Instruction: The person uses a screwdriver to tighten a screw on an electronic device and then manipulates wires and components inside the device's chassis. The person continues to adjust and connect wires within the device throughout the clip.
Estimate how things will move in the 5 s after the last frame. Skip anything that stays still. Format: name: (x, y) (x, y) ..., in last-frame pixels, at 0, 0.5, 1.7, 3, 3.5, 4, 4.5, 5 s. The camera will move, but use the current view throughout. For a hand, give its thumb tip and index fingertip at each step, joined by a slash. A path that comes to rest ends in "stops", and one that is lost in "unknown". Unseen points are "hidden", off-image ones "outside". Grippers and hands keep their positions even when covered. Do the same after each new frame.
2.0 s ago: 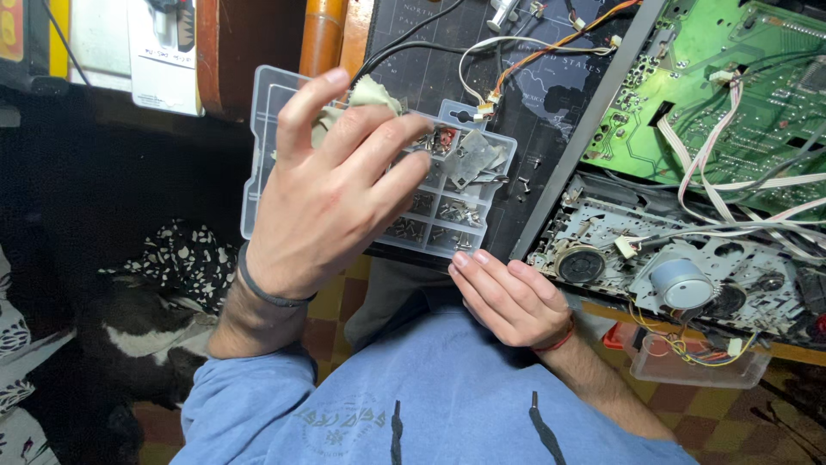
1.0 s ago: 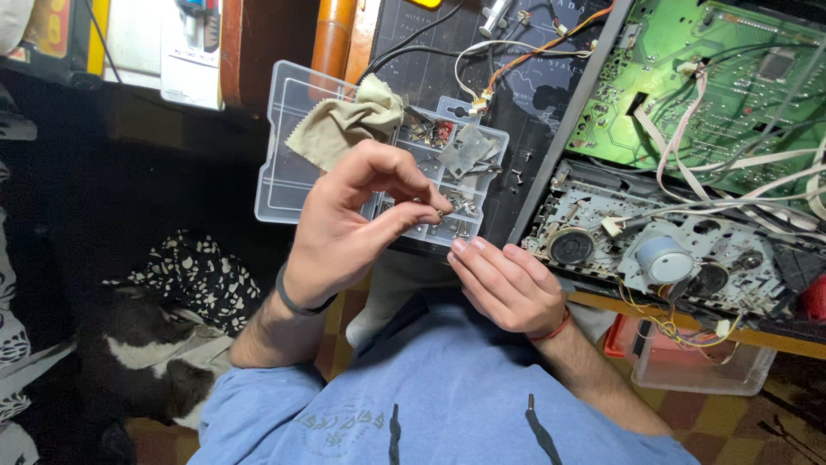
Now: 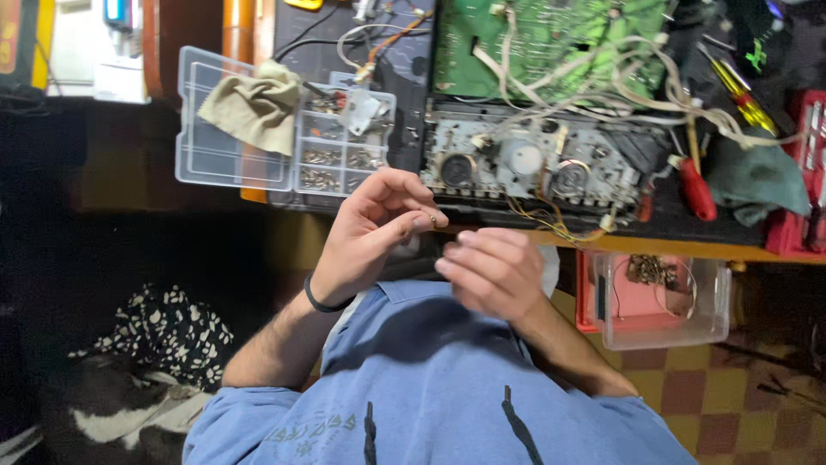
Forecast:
small orange-handled screwdriver: (647, 199) (647, 199) (647, 199) (667, 261) (660, 258) (653, 263) (628, 251) (643, 241)
tiny metal screw: (435, 223) hidden hidden (624, 257) (612, 254) (605, 253) (582, 244) (601, 238)
left hand: (432, 215)/(429, 190) (570, 264)/(577, 264) (634, 285)/(635, 284) (620, 262)/(612, 238) (606, 258)/(601, 236) (601, 257)/(607, 240) (575, 245)/(583, 236) (596, 242)/(611, 226)
right hand: (453, 274)/(439, 264) (576, 265)/(574, 259) (665, 230)/(679, 220) (709, 275)/(716, 255) (695, 273)/(707, 254) (657, 273)/(690, 249) (630, 263)/(653, 233) (655, 252)/(668, 227)

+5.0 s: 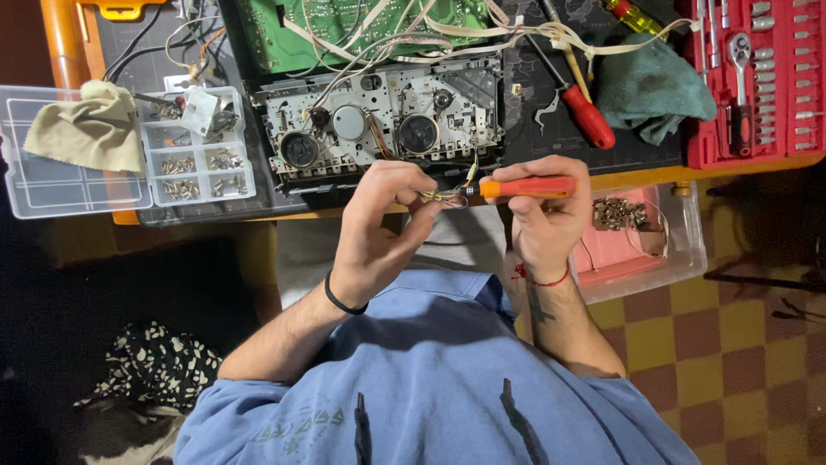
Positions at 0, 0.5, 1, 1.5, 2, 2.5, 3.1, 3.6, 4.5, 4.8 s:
small orange-handled screwdriver: (514, 189) (583, 156) (544, 155) (536, 154) (534, 153) (519, 139) (504, 140) (501, 142) stops
tiny metal screw: (432, 195) (503, 140) (484, 135) hidden hidden hidden hidden hidden hidden hidden
left hand: (433, 201)/(434, 180) (461, 191)/(464, 163) (476, 192)/(473, 147) (474, 192)/(473, 151) (474, 191)/(474, 151) (476, 189)/(473, 149) stops
right hand: (519, 198)/(538, 168) (579, 163)/(617, 134) (534, 166)/(567, 133) (529, 166)/(558, 135) (521, 161)/(549, 134) (541, 169)/(546, 127) (527, 167)/(516, 151) (509, 164)/(503, 151) (497, 160)/(508, 154) (494, 163)/(502, 155)

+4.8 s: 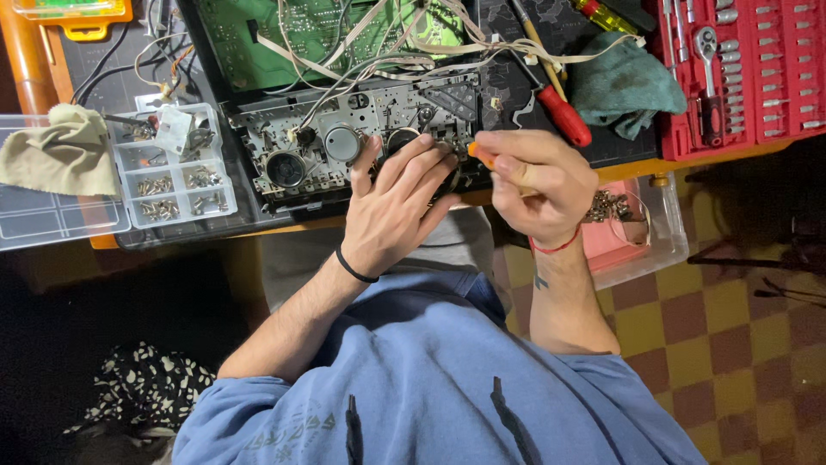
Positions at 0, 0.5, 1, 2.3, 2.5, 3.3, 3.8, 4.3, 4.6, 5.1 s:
small orange-handled screwdriver: (483, 154) (493, 150) (493, 151) (534, 159) (578, 159) (517, 125) (507, 119) stops
curved grey metal lever: (524, 108) (524, 108) (524, 108) (524, 108) (524, 108) (524, 108) (524, 108) (524, 108) (539, 136) (418, 176)
left hand: (463, 194)/(453, 159) (463, 193)/(454, 158) (463, 194)/(455, 158) (463, 198)/(453, 160) (463, 200)/(456, 159) (465, 199)/(459, 159) (466, 213)/(470, 192) (465, 219)/(470, 206) (457, 222)/(465, 206) (266, 210)/(283, 204)
right hand: (481, 173)/(488, 165) (488, 166)/(512, 155) (481, 170)/(499, 157) (540, 178)/(564, 160) (603, 182)/(646, 171) (508, 164)/(511, 156) (547, 138)/(548, 130) (528, 128)/(532, 125) (547, 157)/(544, 154) (438, 193)/(431, 193)

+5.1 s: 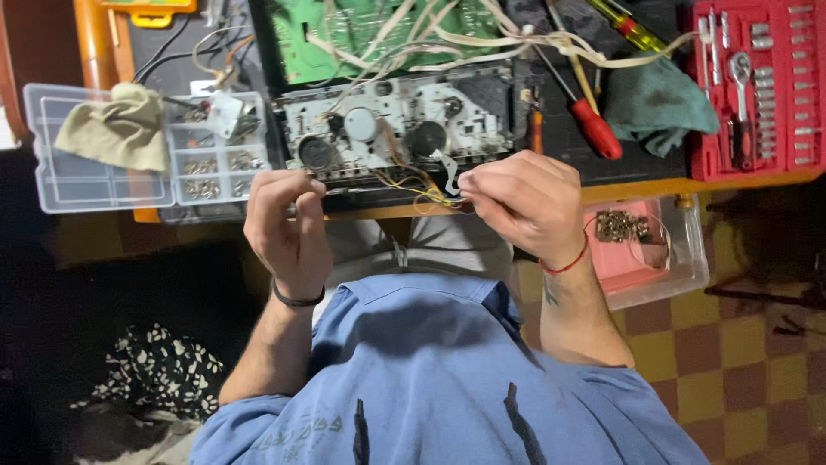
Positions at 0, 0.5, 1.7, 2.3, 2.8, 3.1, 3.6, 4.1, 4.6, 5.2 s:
curved grey metal lever: (449, 172) (392, 162) (402, 179) (404, 177) (403, 172) (396, 165) (386, 161) (393, 161) (389, 163) (393, 169)
left hand: (306, 190)/(320, 188) (346, 175)/(325, 125) (370, 188)/(372, 183) (375, 188)/(373, 170) (374, 191)/(374, 176) (370, 185)/(369, 181) (355, 170)/(355, 169) (368, 181)/(368, 182) stops
right hand: (469, 187)/(462, 187) (408, 158)/(402, 164) (414, 170)/(392, 151) (420, 156)/(409, 155) (417, 146)/(406, 147) (406, 138)/(392, 139) (400, 134)/(385, 137) (416, 137)/(401, 133) (411, 144)/(404, 121) (415, 149)/(408, 130)

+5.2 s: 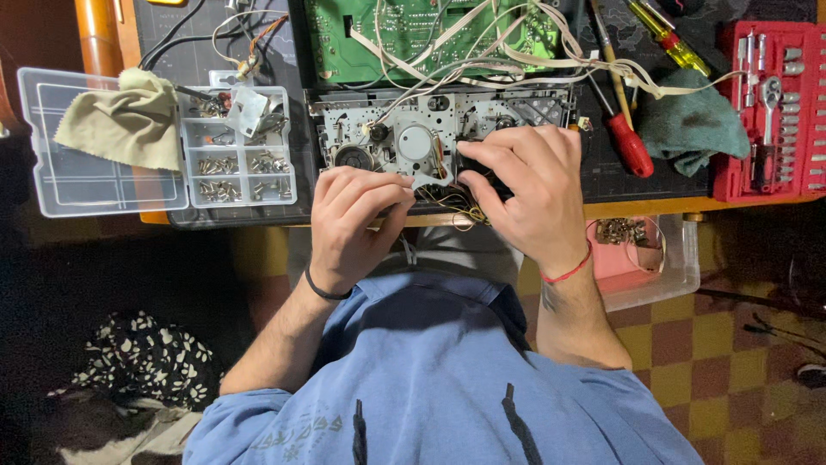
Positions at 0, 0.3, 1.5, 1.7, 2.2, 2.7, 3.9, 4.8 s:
curved grey metal lever: (432, 181) (436, 182) (441, 191) (442, 192) (441, 197) (435, 193) (420, 181) (413, 175)
left hand: (407, 193)/(410, 194) (410, 197)/(415, 198) (413, 175)/(426, 178) (416, 178)/(427, 180) (416, 187)/(424, 191) (404, 196)/(413, 204) (388, 175)/(384, 172) (381, 162)/(385, 157)
right hand: (464, 166)/(460, 147) (469, 168)/(462, 147) (475, 170)/(471, 149) (472, 177)/(466, 158) (464, 184)/(461, 187) (462, 170)/(460, 167) (456, 164)/(445, 179) (450, 177)/(444, 186)

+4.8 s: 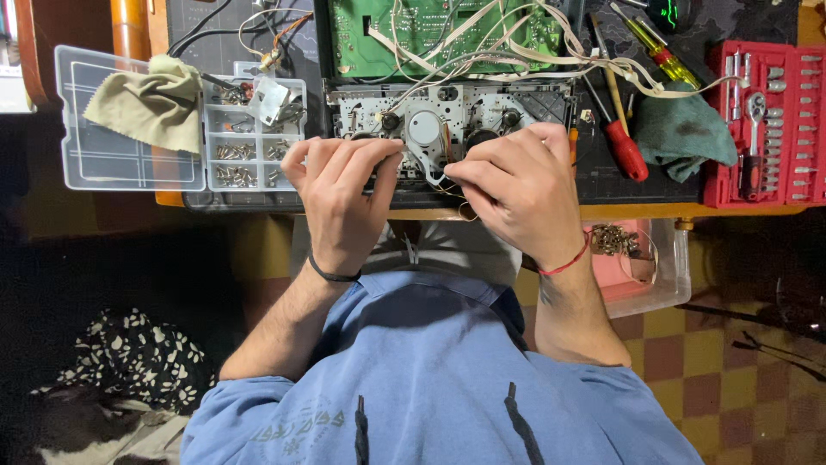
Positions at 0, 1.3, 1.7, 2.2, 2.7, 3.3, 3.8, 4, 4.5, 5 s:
curved grey metal lever: (425, 163) (433, 165) (442, 171) (444, 169) (451, 178) (450, 183) (451, 193) (446, 199) (449, 192) (444, 169)
left hand: (395, 150)/(399, 145) (400, 152)/(405, 147) (418, 187)/(421, 187) (422, 191)/(423, 187) (446, 213)/(446, 211) (453, 212)/(452, 210) (424, 179)/(432, 171) (447, 183)/(447, 162) (435, 176)/(439, 162) (443, 187)/(436, 181)
right hand: (460, 165)/(453, 173) (467, 155)/(461, 160) (470, 147)/(462, 152) (466, 152)/(462, 144) (461, 163)/(471, 151) (460, 165)/(472, 154) (463, 172)/(475, 156) (457, 179)/(470, 172) (462, 167)/(465, 170) (463, 166)/(470, 157)

